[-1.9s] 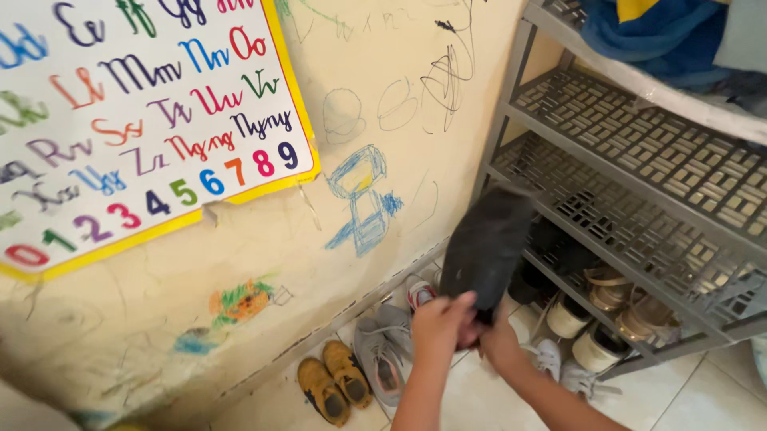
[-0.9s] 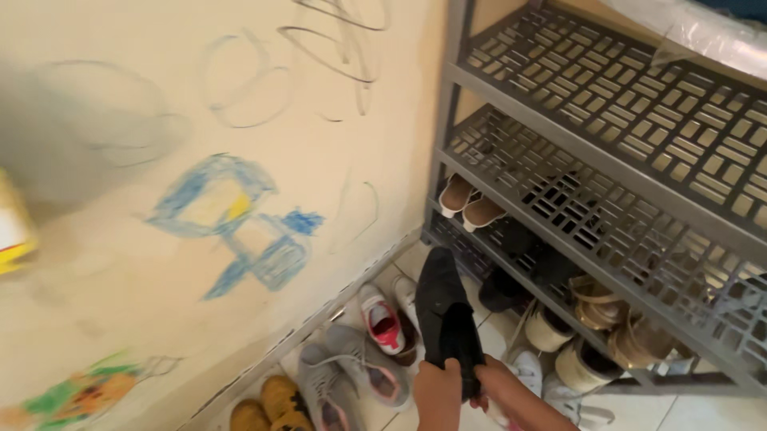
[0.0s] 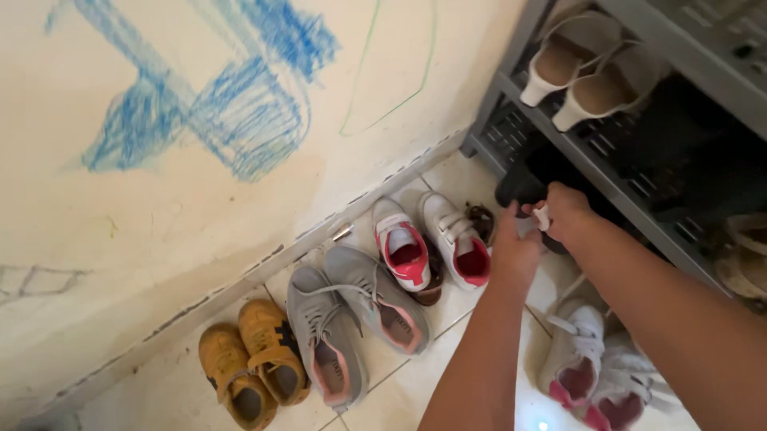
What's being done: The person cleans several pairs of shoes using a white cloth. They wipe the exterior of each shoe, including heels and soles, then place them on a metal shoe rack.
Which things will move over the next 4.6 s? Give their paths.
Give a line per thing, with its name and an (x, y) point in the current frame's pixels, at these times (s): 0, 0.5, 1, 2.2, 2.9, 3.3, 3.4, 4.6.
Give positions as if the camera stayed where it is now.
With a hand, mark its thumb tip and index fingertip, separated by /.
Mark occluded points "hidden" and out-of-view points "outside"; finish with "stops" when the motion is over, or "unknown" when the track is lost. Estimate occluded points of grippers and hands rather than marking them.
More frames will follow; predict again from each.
gray sneaker with pink lining: (378, 299) (378, 299) (378, 299) (479, 286) (471, 365) (476, 356) (490, 342) (487, 316)
small white cloth: (541, 215) (542, 212) hidden (507, 430) (526, 425) (542, 420) (550, 364) (574, 344)
left hand: (534, 233)/(516, 211) (498, 258)/(482, 228) (372, 341)/(352, 327) (482, 418)/(384, 369) (417, 395)/(481, 399) (410, 387)/(473, 366) (418, 371)/(482, 363) (438, 375)/(449, 348)
right hand: (548, 189)/(541, 199) (553, 184)/(545, 190) (413, 344)/(412, 319) (494, 380)/(473, 361) outside (536, 430)/(540, 407) (563, 384)/(562, 362) (509, 371)/(498, 329)

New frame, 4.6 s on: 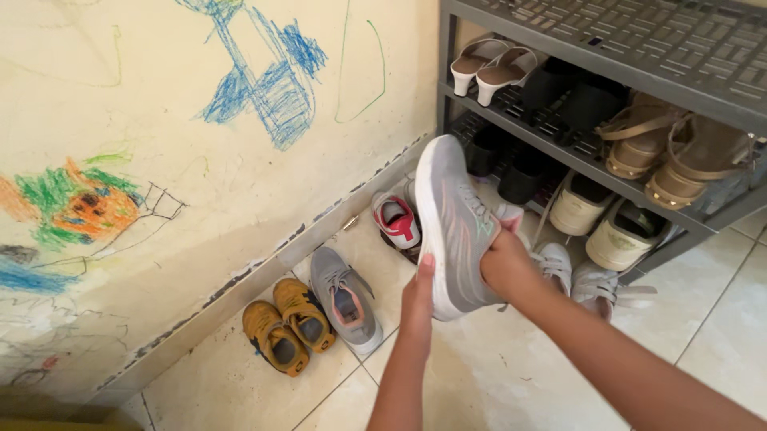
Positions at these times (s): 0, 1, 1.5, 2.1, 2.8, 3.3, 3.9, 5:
gray sneaker with pink lining: (457, 227) (494, 189) (461, 226) (429, 238) (483, 219) (458, 210) (427, 227) (453, 271)
small white cloth: (509, 215) hidden hidden hidden (482, 282) (485, 279) hidden hidden
left hand: (425, 260)/(438, 263) (492, 243)/(433, 202) (427, 240)/(436, 249) (398, 255)/(419, 263) (465, 273)/(419, 223) (422, 253)/(411, 230) (491, 284)/(432, 235) (456, 287)/(430, 265)
right hand: (474, 249)/(460, 221) (499, 231)/(472, 225) (476, 256)/(459, 236) (463, 274)/(446, 274) (490, 244)/(465, 248) (491, 213)/(461, 223) (471, 264)/(458, 266) (470, 282)/(475, 269)

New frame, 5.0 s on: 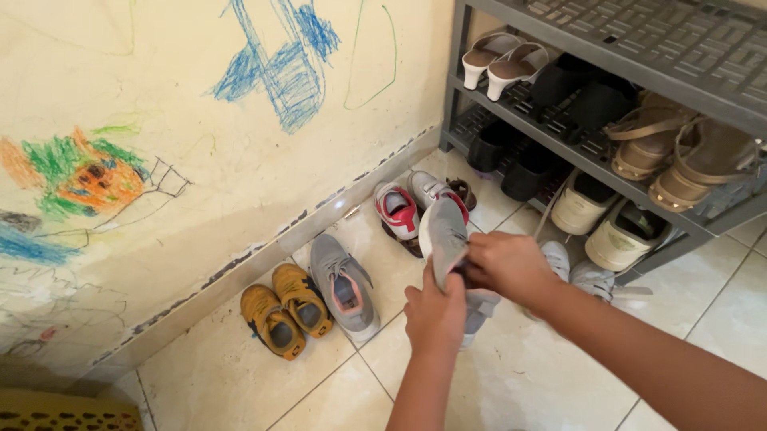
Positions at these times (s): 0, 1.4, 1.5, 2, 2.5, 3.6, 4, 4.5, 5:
gray sneaker with pink lining: (453, 261) (446, 240) (444, 236) (450, 259) (452, 305) stops
left hand: (456, 278)/(430, 255) (457, 274)/(426, 242) (450, 260)/(441, 243) (426, 247)/(440, 249) (437, 256)/(438, 263) (458, 258)/(457, 260) (459, 262)/(453, 261) (443, 259)/(438, 252) (450, 261)/(447, 257)
right hand: (469, 273)/(475, 260) (477, 248)/(467, 263) (462, 248)/(460, 255) (503, 242)/(493, 246) (493, 249)/(486, 256) (472, 257)/(471, 264) (457, 279)/(457, 264) (451, 262)/(459, 253) (455, 266)/(453, 253)

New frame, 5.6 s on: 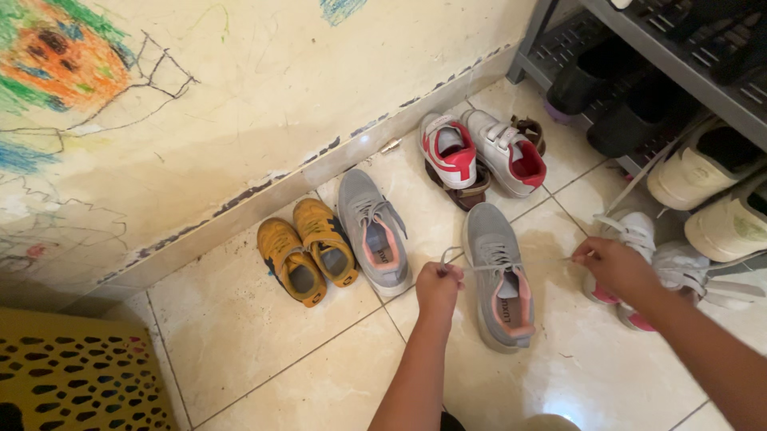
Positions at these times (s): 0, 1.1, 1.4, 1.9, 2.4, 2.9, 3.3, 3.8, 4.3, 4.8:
gray sneaker with pink lining: (499, 277) (499, 277) (499, 277) (499, 277) (492, 272) (548, 214) (552, 197) (660, 137) (741, 103) outside
left hand: (456, 269)/(452, 269) (507, 270)/(501, 265) (492, 301)/(484, 300) (516, 270)/(512, 274) (508, 298)/(483, 296) (540, 244)/(530, 246) (537, 219)/(525, 223) (644, 187)/(572, 175) (758, 150)/(655, 134) outside
right hand: (578, 261)/(578, 259) (523, 247)/(525, 242) (552, 284)/(556, 282) (531, 267)/(524, 266) (511, 298)/(517, 292) (580, 257)/(561, 249) (564, 292)/(572, 233) (668, 258)/(657, 212) (668, 251)/(715, 194) outside

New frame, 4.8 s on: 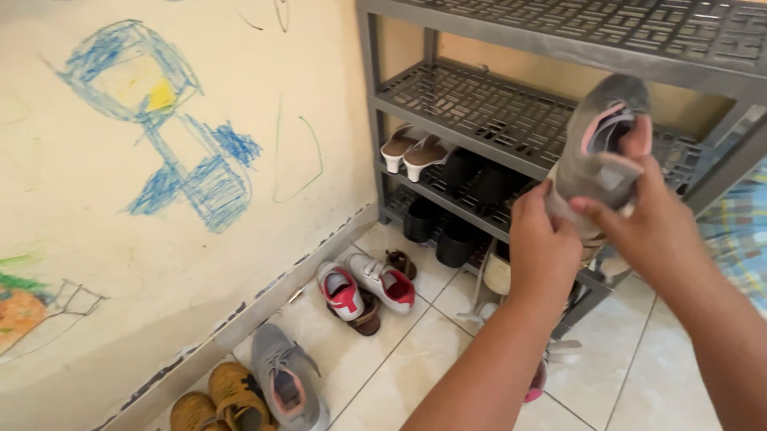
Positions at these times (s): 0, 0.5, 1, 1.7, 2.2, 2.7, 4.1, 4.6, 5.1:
gray sneaker with pink lining: (603, 150) (636, 147) (633, 132) (624, 150) (644, 145) (651, 144) hidden hidden (598, 181)
gray sneaker with pink lining: (288, 378) (288, 378) (288, 378) (288, 378) (288, 378) (288, 378) (293, 372) (349, 331) (404, 288)
small white cloth: hidden (648, 235) (622, 244) (611, 264) hidden hidden hidden hidden (472, 377)
left hand: (563, 214)/(548, 180) (616, 188)/(591, 155) (604, 182)/(586, 155) (571, 190)/(570, 185) (591, 198)/(573, 160) (608, 192)/(583, 148) (325, 391)/(307, 406) (391, 372)/(363, 351) (423, 340)/(375, 317)
right hand: (573, 208)/(626, 148) (605, 167)/(696, 97) (609, 177)/(686, 134) (587, 191)/(652, 166) (600, 205)/(651, 141) (607, 211)/(627, 148) (345, 396)/(356, 384) (417, 348)/(416, 325) (440, 313)/(437, 314)

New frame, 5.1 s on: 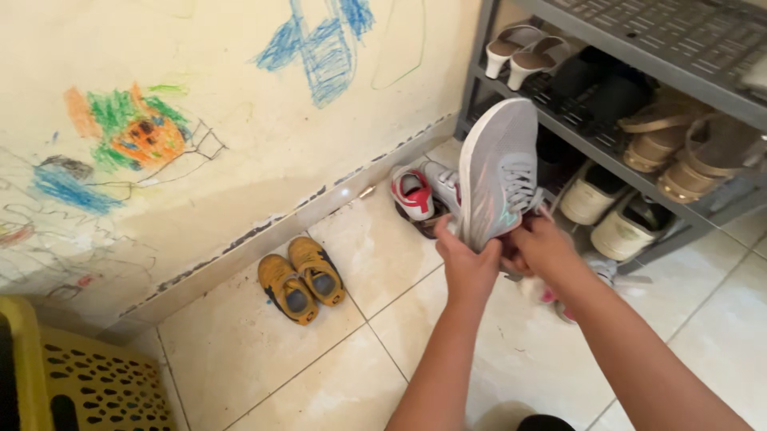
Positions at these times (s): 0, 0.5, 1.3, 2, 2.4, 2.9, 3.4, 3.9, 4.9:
gray sneaker with pink lining: (500, 177) (459, 171) (484, 159) (477, 218) (484, 212) (482, 213) (453, 198) (557, 167) (491, 163)
small white cloth: (531, 289) (499, 250) (501, 248) (530, 228) (510, 240) (489, 253) (472, 263) (511, 228) (524, 240)
left hand: (494, 242)/(446, 215) (481, 235)/(430, 213) (472, 220)/(436, 184) (454, 238)/(457, 251) (485, 272)/(447, 245) (485, 269)/(450, 243) (468, 265)/(431, 232) (489, 207)/(483, 141) (459, 202)/(441, 203)
right hand: (511, 225)/(506, 225) (487, 203)/(486, 210) (518, 188)/(511, 193) (539, 195)/(544, 174) (484, 268)/(468, 256) (486, 267)/(472, 260) (476, 225)/(455, 225) (550, 175)/(521, 166) (524, 194)/(509, 192)

